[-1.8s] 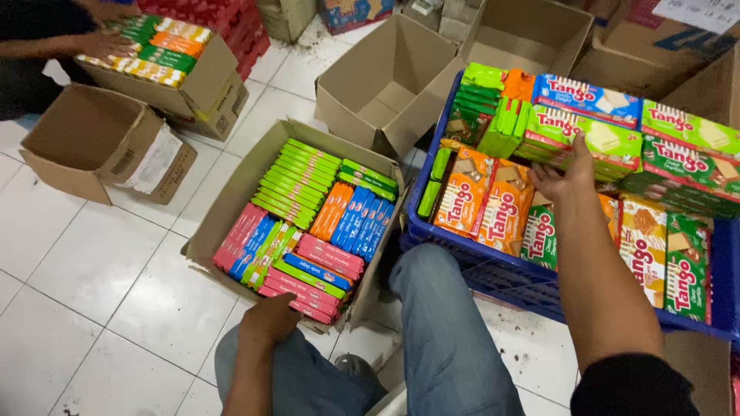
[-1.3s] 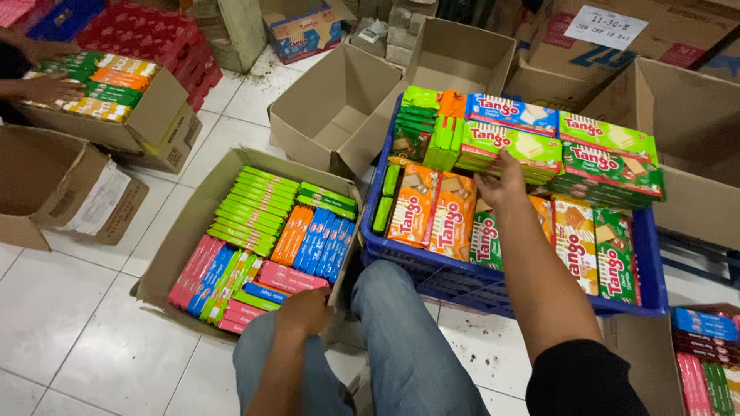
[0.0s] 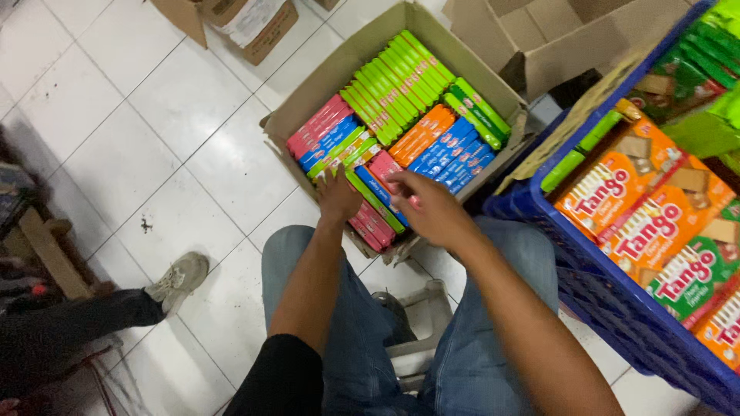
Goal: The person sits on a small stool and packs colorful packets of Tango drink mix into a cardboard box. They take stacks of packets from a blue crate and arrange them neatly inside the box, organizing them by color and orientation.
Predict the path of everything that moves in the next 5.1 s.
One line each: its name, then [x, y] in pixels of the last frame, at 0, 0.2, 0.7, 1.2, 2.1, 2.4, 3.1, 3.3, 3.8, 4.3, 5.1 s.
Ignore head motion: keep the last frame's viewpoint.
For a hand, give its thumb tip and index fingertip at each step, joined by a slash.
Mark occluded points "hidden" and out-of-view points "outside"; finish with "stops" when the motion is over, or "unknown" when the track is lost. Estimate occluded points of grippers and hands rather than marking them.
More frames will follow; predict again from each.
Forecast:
left hand: [361, 195]/[339, 168] [340, 201]/[323, 179] [343, 203]/[333, 185] [347, 202]/[347, 177] [366, 200]/[348, 175] [364, 202]/[346, 168] [369, 202]/[354, 163] [377, 203]/[379, 178] [377, 217]/[386, 201] [379, 220]/[393, 197] [354, 209]/[350, 180]
right hand: [398, 201]/[394, 181] [391, 197]/[391, 183] [392, 207]/[384, 189] [390, 207]/[380, 188] [401, 243]/[388, 193] [391, 240]/[386, 194] [384, 222]/[382, 193] [388, 224]/[387, 193] [391, 225]/[391, 205] [386, 222]/[393, 202] [402, 228]/[395, 206]

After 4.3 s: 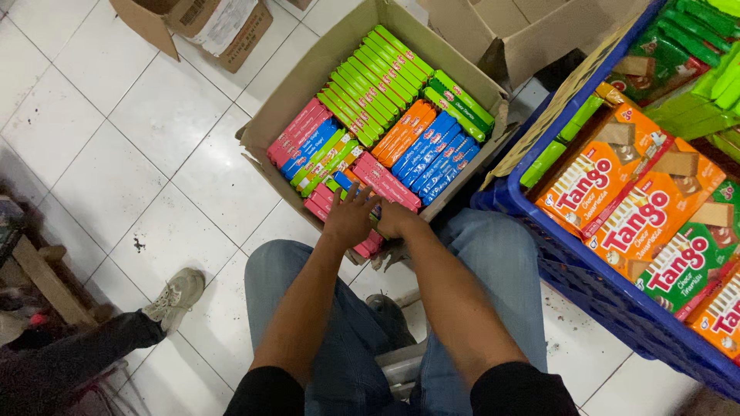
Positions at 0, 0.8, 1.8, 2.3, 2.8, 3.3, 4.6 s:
left hand: [366, 224]/[378, 200] [340, 214]/[333, 185] [358, 224]/[345, 184] [347, 222]/[334, 188] [353, 226]/[355, 184] [400, 196]/[404, 167] [530, 320]/[543, 279]
right hand: [373, 225]/[380, 204] [391, 230]/[382, 207] [388, 224]/[381, 207] [380, 228]/[378, 206] [378, 225]/[378, 201] [397, 206]/[387, 196] outside

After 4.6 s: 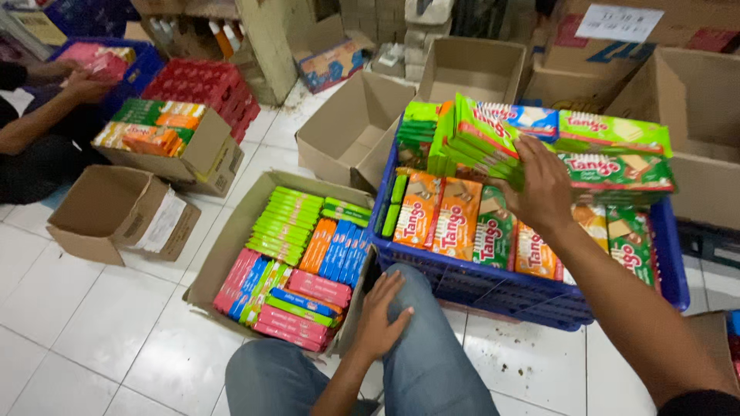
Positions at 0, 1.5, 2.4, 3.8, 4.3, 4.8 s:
lime green Tango packet stack: [490, 139] [353, 251] [349, 262] stops
dark green Tango packet stack: [613, 176] [613, 176] [577, 172] [328, 244] [321, 256] [321, 256]
left hand: [409, 308]/[403, 278] [359, 259]/[353, 237] [462, 325]/[459, 287] [329, 245]/[307, 231] [332, 327]/[329, 302] [296, 362]/[288, 335]
right hand: [489, 182]/[513, 145] [374, 250]/[367, 238] [579, 205]/[596, 165] [396, 249]/[403, 213] [399, 256]/[406, 226] [424, 202]/[442, 182]

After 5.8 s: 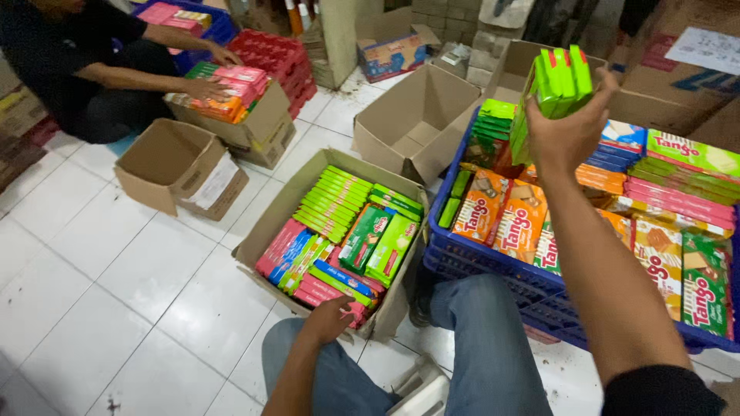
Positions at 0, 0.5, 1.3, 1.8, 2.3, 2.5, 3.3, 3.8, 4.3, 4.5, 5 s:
lime green Tango packet stack: [553, 95] [376, 250] [405, 233] [394, 241] stops
dark green Tango packet stack: [489, 136] [489, 136] [489, 136] [489, 136] [489, 136] [487, 131] [503, 105] [376, 221] [365, 220] [369, 221] [366, 233]
left hand: [355, 313]/[355, 298] [351, 269]/[343, 244] [401, 233]/[388, 226] [448, 189]/[444, 175] [462, 190]/[459, 177] [458, 192]/[458, 183] [457, 195]/[448, 178] [351, 246]/[353, 230] [350, 238]/[341, 234] [359, 244]/[346, 232] [360, 244]/[352, 232]
right hand: [533, 99]/[593, 72] [385, 216]/[401, 212] [376, 256]/[377, 241] [429, 225]/[424, 218] [486, 196]/[487, 189] [486, 148]/[499, 119] [491, 110]/[522, 65] [389, 183]/[410, 171] [391, 200]/[393, 186] [392, 202]/[394, 187] [403, 201]/[402, 185]

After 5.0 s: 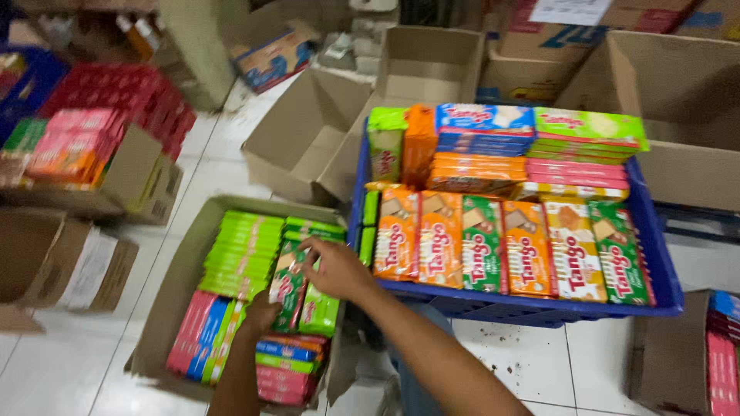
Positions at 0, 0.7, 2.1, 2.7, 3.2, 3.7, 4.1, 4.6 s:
lime green Tango packet stack: [386, 141] [384, 139] [234, 331] [266, 365] [265, 370] stops
orange Tango packet stack: [417, 143] [417, 143] [417, 143] [417, 143] [417, 143] [417, 143] [410, 147] [394, 133]
left hand: [285, 299]/[272, 286] [365, 230]/[367, 206] [215, 398]/[211, 365] [235, 374]/[227, 375] [240, 376]/[203, 361] [379, 250]/[367, 230] [374, 252]/[369, 230] [368, 271]/[344, 240]
right hand: [306, 267]/[298, 249] [380, 149]/[379, 97] [244, 312]/[265, 284] [282, 376]/[302, 368] [279, 365]/[309, 349] [400, 223]/[397, 205] [416, 158]/[400, 124] [392, 144]/[395, 114]

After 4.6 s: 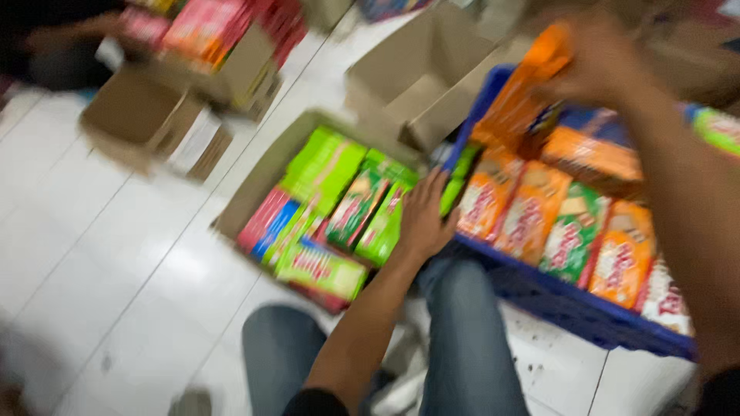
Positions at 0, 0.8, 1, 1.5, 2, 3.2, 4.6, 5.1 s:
open cardboard box of packets: [326, 211] [326, 211] [326, 211] [326, 211] [326, 211] [324, 207] [302, 199] [285, 196]
lime green Tango packet stack: [321, 272] [321, 272] [321, 272] [321, 272] [321, 272] [321, 272] [295, 270] [278, 244]
orange Tango packet stack: [526, 92] [304, 293] [297, 288] [294, 248] [255, 204] [243, 210] [228, 204] [228, 204]
left hand: [454, 216]/[441, 180] [307, 307]/[262, 271] [282, 299]/[262, 275] [251, 248]/[257, 248] [243, 212]/[222, 202] [217, 250]/[203, 252] [225, 237]/[211, 232] [235, 208]/[249, 227]
right hand: [530, 97]/[546, 66] [276, 296]/[310, 211] [286, 317]/[296, 258] [294, 230]/[304, 244] [257, 184]/[272, 208] [265, 218]/[235, 212] [301, 288]/[294, 242] [273, 250]/[277, 222]

